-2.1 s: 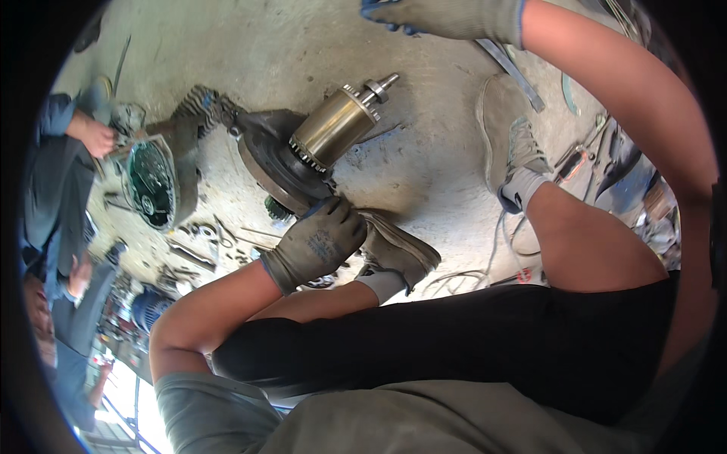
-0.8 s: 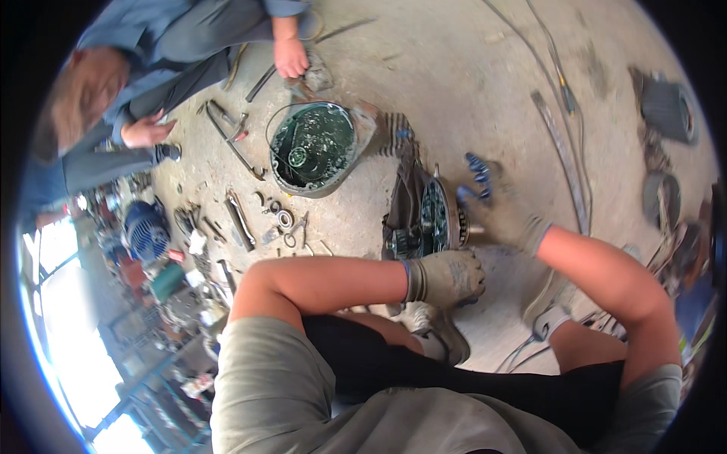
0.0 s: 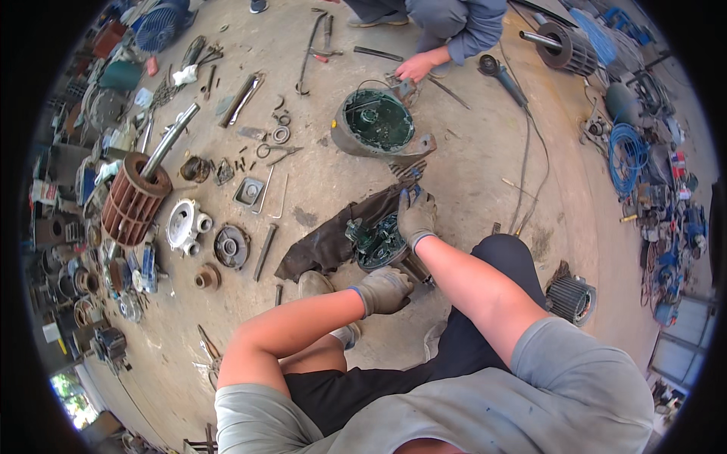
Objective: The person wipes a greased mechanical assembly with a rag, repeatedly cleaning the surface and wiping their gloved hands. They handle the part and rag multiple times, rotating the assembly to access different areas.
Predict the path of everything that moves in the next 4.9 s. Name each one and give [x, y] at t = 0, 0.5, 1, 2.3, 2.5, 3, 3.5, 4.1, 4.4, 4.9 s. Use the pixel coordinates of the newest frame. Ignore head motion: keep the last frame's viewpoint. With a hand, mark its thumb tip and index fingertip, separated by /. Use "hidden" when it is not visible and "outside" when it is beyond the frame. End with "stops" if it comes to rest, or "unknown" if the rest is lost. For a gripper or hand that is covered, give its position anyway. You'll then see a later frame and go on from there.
left hand: [406, 301]/[403, 293] [398, 294]/[394, 284] [394, 299]/[393, 290] [368, 231]/[366, 211] [371, 229]/[366, 216] [366, 240]/[362, 190] [336, 212]/[316, 175] [324, 212]/[306, 196] [330, 223]/[320, 209] [333, 235]/[328, 224]
right hand: [404, 193]/[422, 190] [408, 189]/[422, 185] [407, 207]/[420, 196] [416, 202]/[426, 192] [417, 200]/[428, 191] [412, 210]/[420, 198] [411, 208]/[422, 195] [408, 210]/[418, 196] [400, 216]/[410, 199] [395, 223]/[404, 204]

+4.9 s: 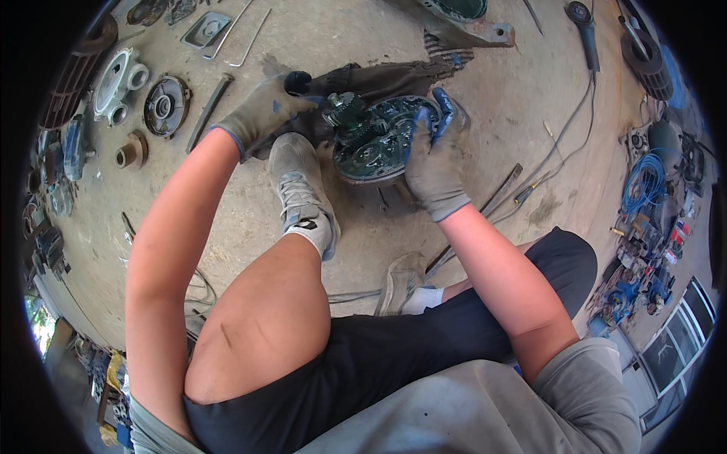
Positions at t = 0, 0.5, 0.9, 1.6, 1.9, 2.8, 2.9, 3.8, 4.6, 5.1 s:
greased gear assembly with rotor: [378, 143] [378, 145] [384, 145] [391, 144] [391, 147] [395, 145] [395, 145] [395, 143] [380, 148] [380, 145]
dark brown rag: [346, 85] [346, 85] [346, 85] [309, 96] [330, 87] [321, 83] [317, 85] [327, 96] [314, 102] [309, 104]
left hand: [313, 103]/[309, 86] [320, 95]/[316, 96] [280, 54]/[305, 78] [298, 137]/[311, 102] [305, 109]/[307, 100] [263, 111]/[269, 102] [251, 105]/[257, 96] [288, 139]/[305, 127] [302, 140]/[307, 123] [313, 129]/[316, 87]
right hand: [421, 115]/[443, 94] [418, 118]/[441, 95] [438, 80]/[442, 83] [434, 78]/[436, 84] [438, 79]/[442, 86] [438, 78]/[437, 86] [438, 78]/[436, 86] [438, 78]/[442, 85] [399, 189]/[386, 181] [402, 170]/[397, 164]

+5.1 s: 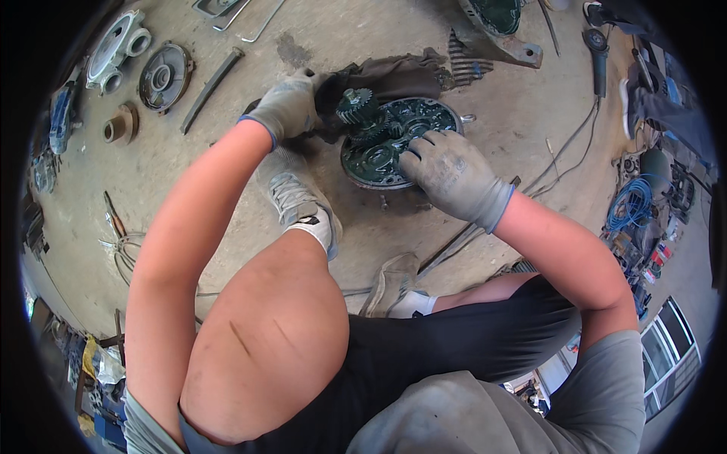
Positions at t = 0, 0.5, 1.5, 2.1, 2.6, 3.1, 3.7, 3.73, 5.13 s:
greased gear assembly with rotor: [393, 144] [415, 158] [397, 141] [395, 146] stops
dark brown rag: [335, 93] [349, 111] [322, 121] stops
left hand: [324, 119]/[332, 75] [326, 126]/[346, 94] [302, 96]/[301, 87] [320, 98]/[319, 86] [328, 98]/[325, 86] [315, 80]/[310, 69] [281, 76]/[297, 47] [276, 73]/[290, 44] [229, 49]/[236, 15]
right hand: [419, 175]/[414, 168] [437, 200]/[436, 186] [425, 173]/[421, 163] [449, 194]/[433, 177] [438, 194]/[426, 177] [497, 136]/[472, 127] [549, 47]/[492, 34] [553, 44]/[498, 31] [588, 160]/[540, 143]

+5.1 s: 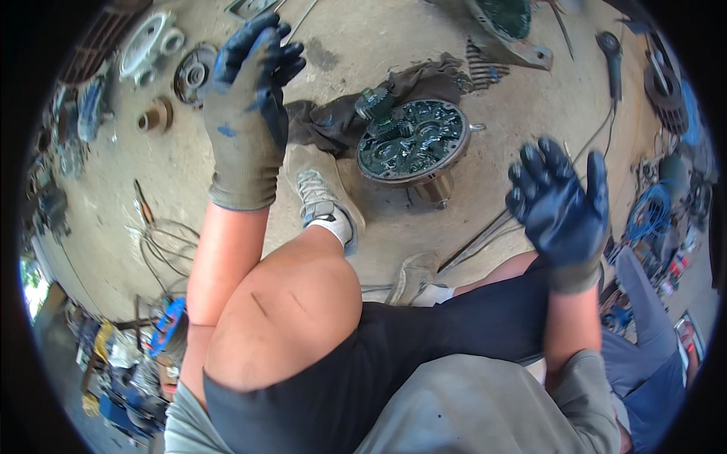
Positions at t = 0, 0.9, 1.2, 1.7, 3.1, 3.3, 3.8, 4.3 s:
left hand: [266, 51]/[271, 23] [264, 82]/[271, 55] [268, 82]/[279, 56] [269, 86]/[275, 58] [366, 108]/[373, 75] [371, 107]/[373, 74] [380, 104]/[375, 83] [384, 102]/[373, 86]
right hand: [593, 153]/[544, 136] [545, 146]/[498, 142] [535, 161]/[488, 162] [538, 179]/[491, 179] [545, 194]/[504, 188] [542, 192]/[501, 186] [536, 186]/[494, 179] [532, 184]/[490, 178]

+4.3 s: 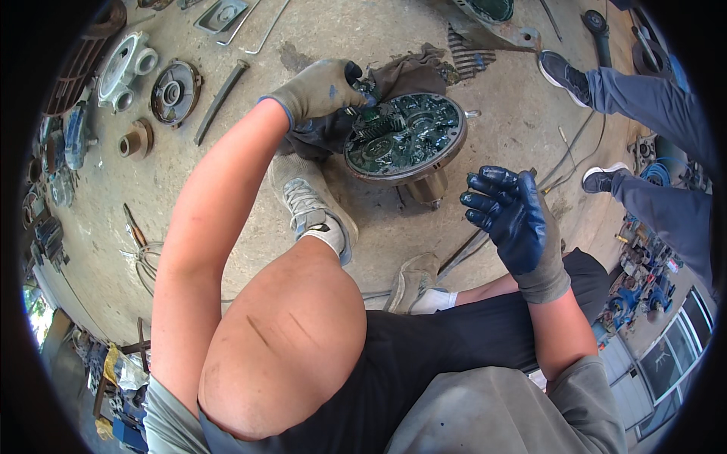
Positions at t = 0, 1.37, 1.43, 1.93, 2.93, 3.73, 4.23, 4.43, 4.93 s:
left hand: [366, 100]/[353, 85] [365, 105]/[358, 67] [366, 105]/[358, 65] [352, 108]/[345, 72] [351, 0]/outside outside [314, 40]/[323, 32] [335, 17]/[325, 18] unknown
right hand: [532, 174]/[486, 171] [529, 167]/[483, 166] [529, 167]/[483, 167] [541, 167]/[493, 162] [549, 89]/[492, 71] [557, 87]/[498, 76] [574, 181]/[541, 171] [538, 212]/[512, 198] [540, 232]/[521, 218]

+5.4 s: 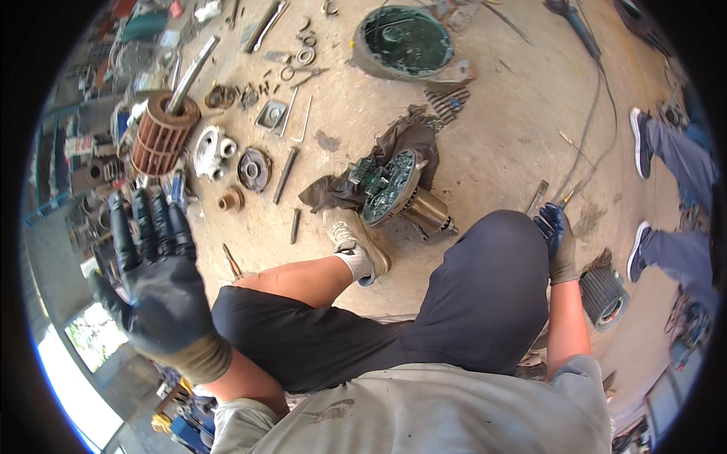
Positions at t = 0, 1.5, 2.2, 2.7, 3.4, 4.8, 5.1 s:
dark brown rag: [369, 162] [391, 152] [385, 154] stops
left hand: [79, 273]/[112, 171] [341, 185]/[340, 179] [159, 106]/[193, 88] [184, 15]/[228, 39] [113, 138]/[136, 158] [142, 344]/[174, 342] [127, 327]/[158, 324]
right hand: [561, 210]/[546, 205] [444, 125]/[441, 119] [596, 165]/[557, 135] outside/[544, 450] outside outside outside

